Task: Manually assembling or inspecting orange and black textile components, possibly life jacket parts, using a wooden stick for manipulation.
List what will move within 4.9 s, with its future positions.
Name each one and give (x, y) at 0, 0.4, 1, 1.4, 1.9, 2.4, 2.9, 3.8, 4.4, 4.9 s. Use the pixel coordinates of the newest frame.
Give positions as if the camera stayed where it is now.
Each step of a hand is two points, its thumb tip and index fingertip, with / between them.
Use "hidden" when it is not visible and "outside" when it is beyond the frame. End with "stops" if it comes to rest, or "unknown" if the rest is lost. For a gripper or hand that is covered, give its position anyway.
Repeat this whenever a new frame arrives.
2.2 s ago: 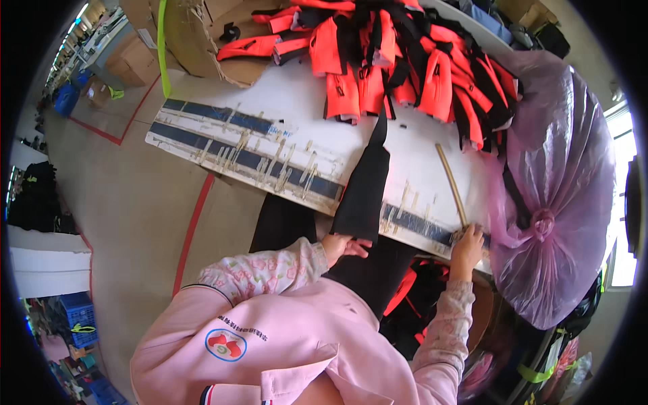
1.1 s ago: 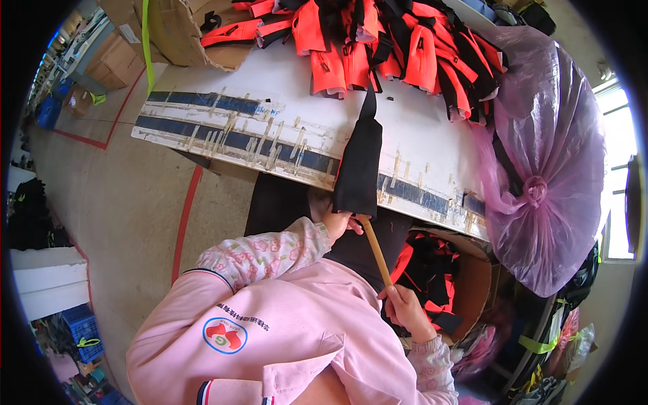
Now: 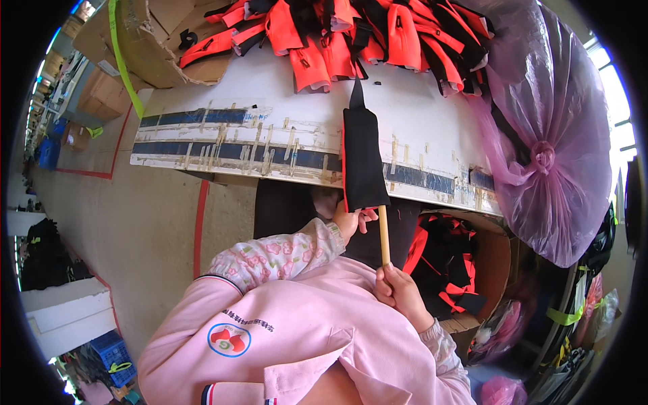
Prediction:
wooden stick: (384, 228) (363, 207) (424, 169) (449, 153) stops
orange and black fabric pouch with strap: (362, 160) (363, 159) (283, 99) (324, 145) (322, 149) (326, 145) (332, 136) (336, 130) (341, 143) (339, 152)
dark gray foam insert: hidden hidden hidden hidden (496, 114) (497, 114) (432, 161) (378, 203) (343, 205) hidden
left hand: (365, 199)/(374, 205) (361, 201)/(366, 201) (304, 142)/(318, 150) (331, 187)/(340, 194) (329, 192)/(336, 202) (334, 187)/(345, 195) (343, 169)/(355, 177) (346, 160)/(360, 159) (336, 176)/(352, 165) (353, 205)/(354, 198)
right hand: (391, 266)/(382, 279) (365, 207)/(357, 220) (455, 212)/(462, 214) (502, 134)/(500, 129) (507, 118)/(505, 106) (501, 127)/(502, 128) (500, 182)/(496, 165) (414, 244)/(398, 235) (361, 200)/(354, 179) (350, 218)/(353, 213)

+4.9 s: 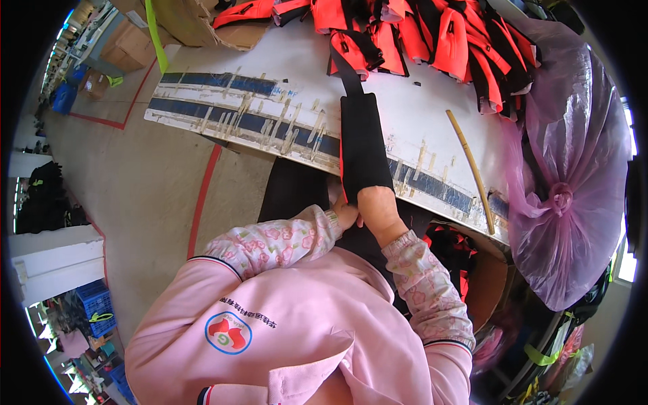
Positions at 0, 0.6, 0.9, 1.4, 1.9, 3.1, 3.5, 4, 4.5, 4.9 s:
orange and black fabric pouch with strap: (364, 145) (361, 137) (356, 141) (360, 141) (358, 142) (357, 134) (353, 134) (354, 128) (348, 133) (356, 148)
left hand: (368, 201)/(370, 194) (366, 187)/(369, 185) (360, 193)/(364, 186) (358, 192)/(358, 179) (356, 193)/(357, 187) (353, 177)/(358, 188) (346, 186)/(344, 191) (344, 170)/(352, 183) (356, 186)/(357, 192) (361, 184)/(361, 197)
right hand: (362, 214)/(366, 209) (352, 190)/(356, 192) (348, 190)/(352, 195) (339, 195)/(343, 200) (339, 188)/(345, 193) (383, 187)/(384, 157) (351, 198)/(346, 171) (354, 189)/(347, 174) (336, 158)/(345, 122) (337, 106)/(353, 77)

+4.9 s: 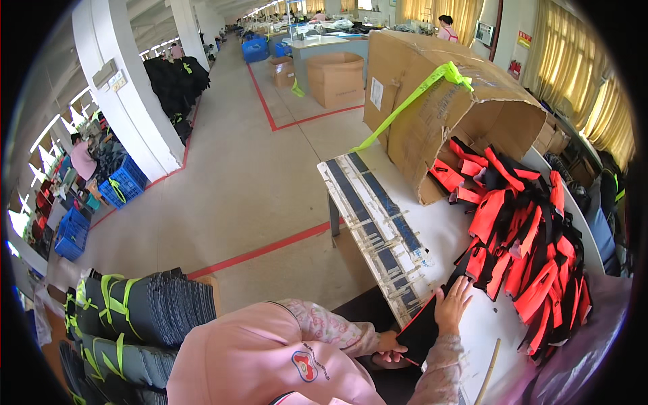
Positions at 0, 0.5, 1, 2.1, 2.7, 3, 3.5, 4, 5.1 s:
orange and black fabric pouch with strap: (427, 326) (436, 335) (436, 362) outside hidden hidden hidden hidden hidden
orange and black fabric pouch with strap: (475, 261) (475, 261) (475, 261) (477, 258) (445, 323) (439, 339) (439, 331) stops
left hand: (408, 350)/(400, 357) (409, 364)/(402, 374) (448, 336)/(460, 334) (461, 274)/(470, 250) (416, 344)/(425, 339) (404, 361)/(414, 359) (409, 345)/(409, 354) stops
right hand: (440, 291)/(464, 280) (413, 374)/(419, 363) (423, 395)/(431, 385) unknown

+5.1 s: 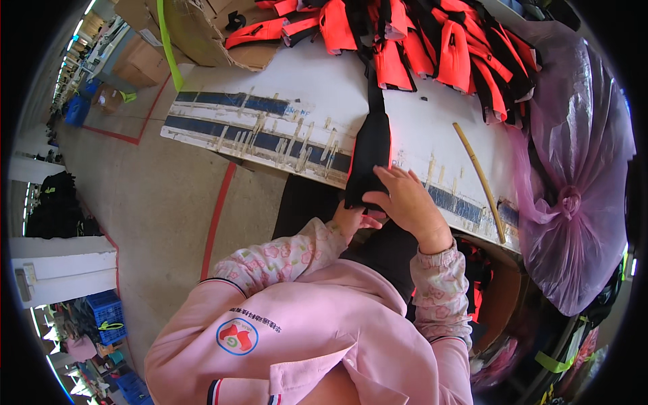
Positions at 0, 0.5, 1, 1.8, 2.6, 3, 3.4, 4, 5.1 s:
wooden stick: (482, 180) (482, 180) (482, 177) (409, 270) (382, 224) (392, 235) (389, 223) (403, 205) (482, 183)
orange and black fabric pouch with strap: (371, 160) (375, 159) (382, 165) (375, 165) (370, 166) (369, 163) (379, 169) (330, 113) (363, 151)
left hand: (366, 202)/(374, 198) (374, 202)/(383, 203) (375, 195)/(386, 199) (374, 199)/(386, 205) (376, 210)/(383, 212) (376, 203)/(386, 211) (379, 208)/(385, 215) (345, 157)/(360, 160) (359, 192)/(369, 206)
right hand: (373, 197)/(381, 167) (361, 164)/(376, 133) (498, 227)/(503, 212) (444, 319)/(440, 325) (389, 240)/(384, 254) (398, 274)/(387, 282) (390, 241)/(379, 248) (437, 258)/(437, 256) (529, 152)/(547, 154)

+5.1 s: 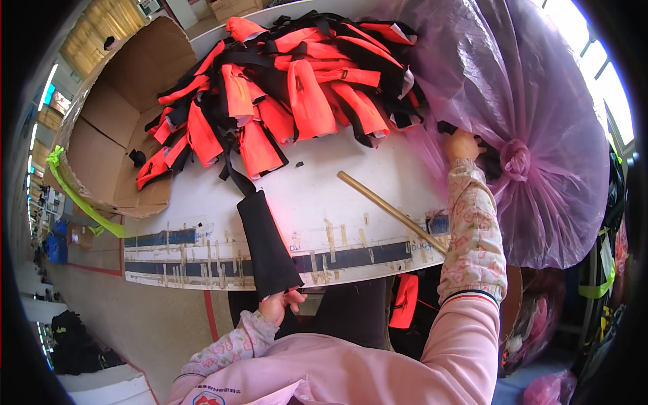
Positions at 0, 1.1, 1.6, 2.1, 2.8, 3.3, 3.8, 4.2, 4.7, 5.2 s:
orange and black fabric pouch with strap: (268, 244) (267, 232) (283, 248) (284, 252) (286, 249) (276, 248) (273, 246) (266, 250) (267, 256) (343, 303)
dark gray foam insert: (451, 131) (267, 325) hidden hidden hidden hidden hidden hidden hidden hidden
left hand: (280, 282)/(297, 289) (289, 264)/(299, 263) (308, 288)/(313, 280) (315, 291)/(311, 276) (315, 293)/(314, 278) (303, 285)/(310, 286) (292, 281)/(300, 282) (267, 284)/(285, 286) (290, 290)/(297, 291) (290, 335)/(303, 326)
right hand: (448, 135)/(469, 122) (317, 350)/(285, 336) (310, 304)/(305, 290) (303, 310)/(296, 298) (282, 286)/(278, 274) (286, 302)/(295, 304) (292, 295)/(275, 278) (281, 303)/(274, 281) (246, 252)/(246, 218) (348, 286)/(342, 260)

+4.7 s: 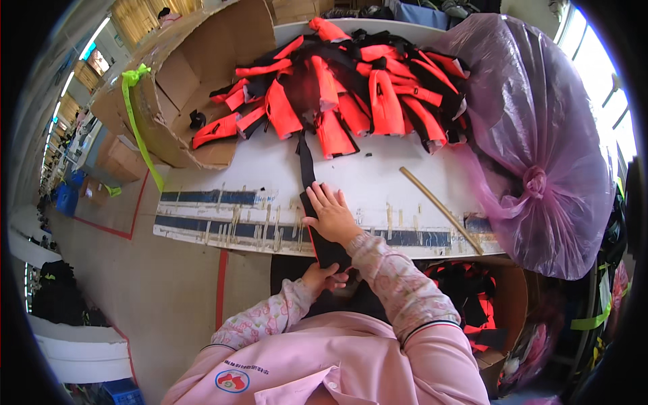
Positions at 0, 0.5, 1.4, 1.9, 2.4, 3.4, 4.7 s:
orange and black fabric pouch with strap: (324, 229) (400, 271) hidden hidden hidden hidden hidden
orange and black fabric pouch with strap: (281, 109) (281, 109) (272, 105) (326, 204) (341, 223) (325, 226) (323, 225)
left hand: (337, 266)/(341, 269) (339, 302)/(350, 297) (271, 125)/(265, 118) (328, 254)/(333, 245) (341, 262)/(333, 242) (321, 256)/(317, 244) (329, 256)/(328, 248)
right hand: (307, 221)/(314, 190) (408, 254)/(405, 232) (469, 289)/(474, 273) (329, 247)/(336, 206) (357, 258)/(354, 225) (344, 261)/(340, 230) (345, 262)/(341, 232)

